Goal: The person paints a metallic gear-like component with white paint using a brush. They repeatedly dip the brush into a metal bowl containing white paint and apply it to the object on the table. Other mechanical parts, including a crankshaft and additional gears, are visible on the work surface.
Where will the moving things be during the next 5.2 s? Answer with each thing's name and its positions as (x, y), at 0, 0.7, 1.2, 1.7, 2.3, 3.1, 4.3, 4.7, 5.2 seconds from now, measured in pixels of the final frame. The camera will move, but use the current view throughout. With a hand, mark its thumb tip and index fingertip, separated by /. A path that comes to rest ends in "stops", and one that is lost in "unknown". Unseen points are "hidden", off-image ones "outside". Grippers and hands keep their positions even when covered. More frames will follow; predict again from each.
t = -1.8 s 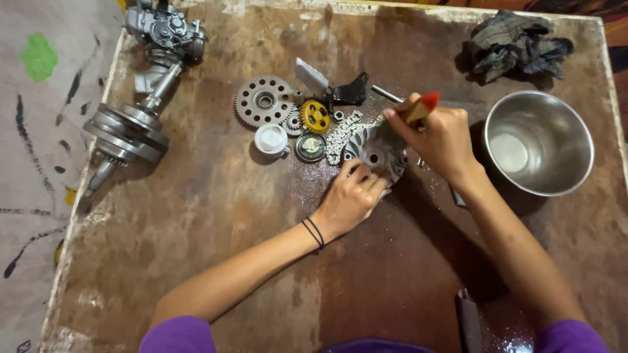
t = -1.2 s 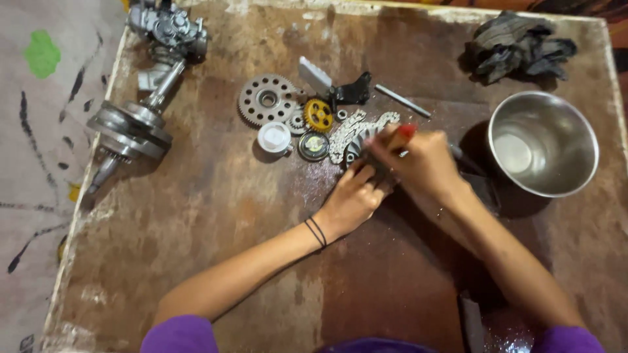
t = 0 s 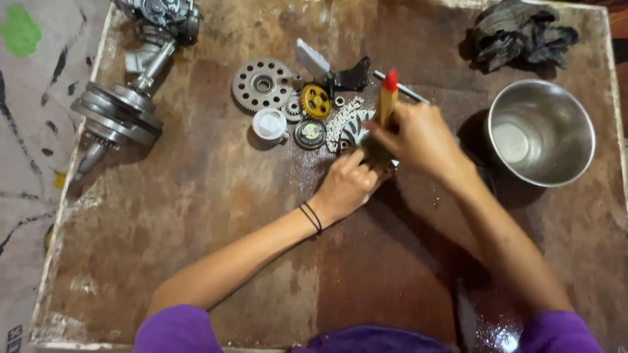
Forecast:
wooden paintbrush with red tip: (385, 113) (398, 140) (380, 120) (377, 136) (402, 129) (393, 147) (410, 170) (416, 169) (401, 182)
silver finned pulley disc: (366, 140) (370, 144) (369, 146) (363, 139) (374, 146) (369, 149) (371, 155) (368, 150) (368, 138)
left hand: (382, 176)/(381, 167) (386, 180)/(387, 162) (385, 178)/(387, 163) (382, 178)/(385, 168) (387, 179)/(386, 170) (379, 134)/(389, 110) (380, 112)/(383, 106) (365, 137)/(412, 58) (367, 142)/(406, 65)
right hand: (368, 126)/(386, 124) (380, 127)/(397, 128) (365, 115)/(388, 118) (356, 142)/(370, 137) (391, 116)/(409, 121) (381, 145)/(397, 139) (403, 179)/(412, 168) (404, 181)/(404, 168) (390, 199)/(381, 182)

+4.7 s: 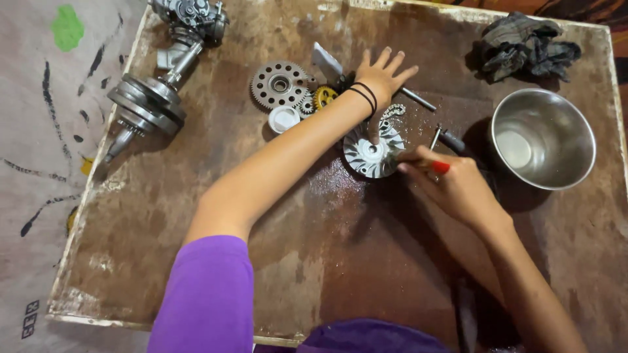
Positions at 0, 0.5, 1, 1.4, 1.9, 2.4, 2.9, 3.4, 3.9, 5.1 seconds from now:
wooden paintbrush with red tip: (418, 162) (403, 174) (427, 144) (436, 138) (408, 163) (432, 165) (411, 160) (418, 156) (406, 160) (424, 153)
silver finned pulley disc: (373, 151) (373, 139) (380, 142) (386, 142) (379, 142) stops
left hand: (370, 138)/(418, 64) (372, 143)/(412, 72) (374, 145)/(410, 65) (382, 146)/(404, 60) (377, 145)/(404, 64) (376, 146)/(410, 62) (373, 135)/(406, 57) (373, 147)/(404, 62) (375, 143)/(407, 60) (372, 145)/(401, 67)
right hand: (405, 173)/(406, 161) (392, 190)/(384, 174) (415, 148)/(417, 143) (423, 143)/(428, 137) (392, 170)/(391, 161) (412, 174)/(409, 165) (405, 167)/(405, 156) (402, 165)/(401, 154) (398, 163)/(398, 157) (405, 162)/(402, 159)

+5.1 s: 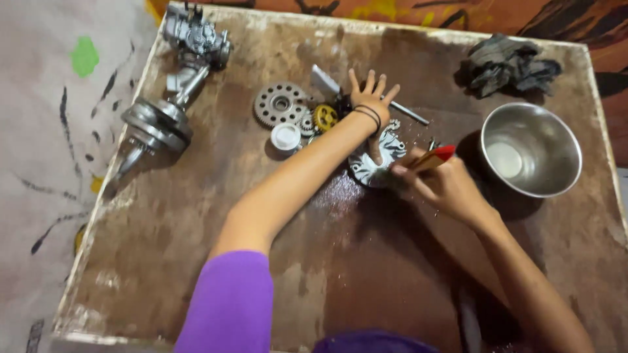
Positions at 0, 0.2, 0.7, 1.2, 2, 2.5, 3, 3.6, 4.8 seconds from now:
wooden paintbrush with red tip: (420, 165) (398, 177) (418, 175) (409, 173) (393, 198) (430, 168) (401, 190) (418, 164) (406, 193)
right hand: (402, 174)/(400, 171) (393, 186)/(394, 179) (404, 179)/(406, 174) (399, 176)/(402, 175) (381, 208)/(378, 197) (405, 170)/(400, 163) (390, 200)/(393, 191) (402, 168)/(407, 171) (386, 198)/(385, 196)

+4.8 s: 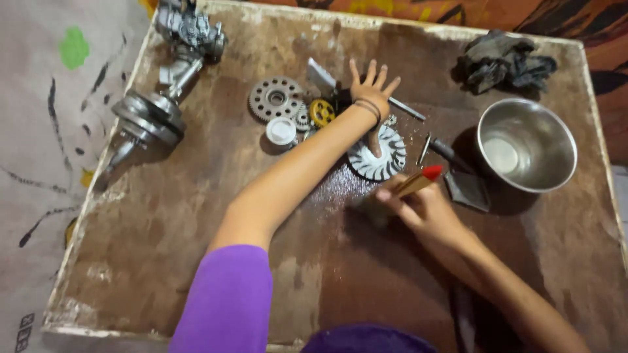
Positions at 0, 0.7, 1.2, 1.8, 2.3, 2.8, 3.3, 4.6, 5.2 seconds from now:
wooden paintbrush with red tip: (402, 191) (398, 185) (413, 138) (397, 203) (419, 161) (379, 218) (432, 156) (397, 193) (396, 184)
left hand: (368, 155)/(398, 79) (371, 158)/(394, 80) (380, 122)/(390, 85) (369, 153)/(398, 82) (369, 129)/(395, 84) (373, 137)/(390, 87) (379, 119)/(389, 82) (378, 157)/(386, 75) (374, 155)/(387, 78)
right hand: (383, 197)/(382, 194) (382, 189)/(383, 187) (402, 134)/(406, 132) (377, 196)/(377, 190) (397, 164)/(394, 164) (367, 228)/(365, 222) (414, 152)/(414, 149) (386, 201)/(386, 198) (403, 183)/(400, 172)

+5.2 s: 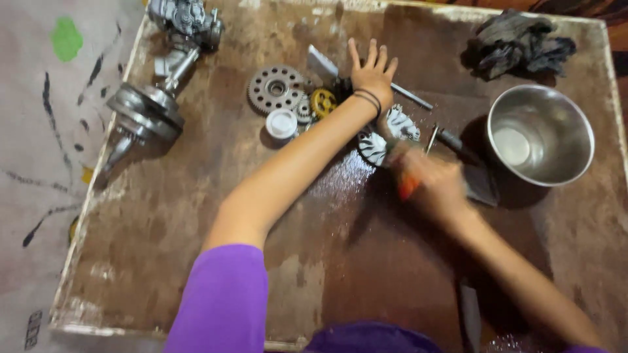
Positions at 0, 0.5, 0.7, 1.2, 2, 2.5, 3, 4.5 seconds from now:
wooden paintbrush with red tip: (402, 172) (395, 187) (416, 152) (409, 182) (430, 145) (402, 198) (392, 218) (435, 137)
right hand: (411, 170)/(407, 159) (385, 198)/(383, 188) (407, 157)/(409, 150) (404, 183)/(403, 170) (417, 149)/(417, 137) (405, 184)/(398, 162) (391, 220)/(381, 206) (414, 152)/(410, 139)

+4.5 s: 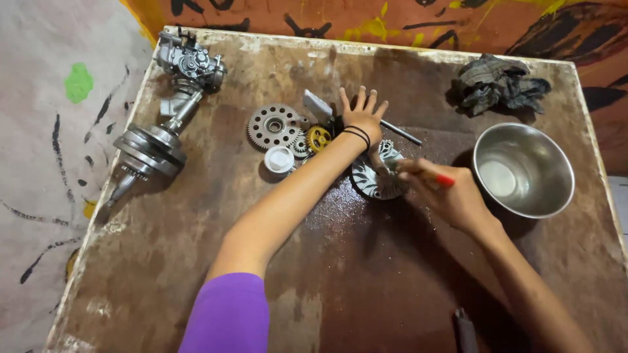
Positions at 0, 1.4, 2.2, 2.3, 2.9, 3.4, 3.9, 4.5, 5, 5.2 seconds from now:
wooden paintbrush with red tip: (420, 174) (389, 234) (407, 202) (418, 180) (400, 223) (420, 179) (395, 229) (414, 175) (417, 171) (427, 136)
left hand: (373, 167)/(386, 100) (377, 175)/(392, 88) (379, 173)/(392, 89) (377, 170)/(391, 89) (378, 171)/(391, 87) (380, 149)/(391, 94) (380, 178)/(389, 93) (381, 145)/(388, 92) (382, 154)/(391, 91) (376, 168)/(385, 94)
right hand: (402, 188)/(397, 176) (383, 234)/(379, 221) (394, 209)/(390, 190) (406, 200)/(400, 178) (390, 220)/(384, 209) (408, 204)/(401, 184) (399, 225)/(387, 211) (410, 186)/(409, 171) (410, 178)/(405, 169) (410, 153)/(408, 148)

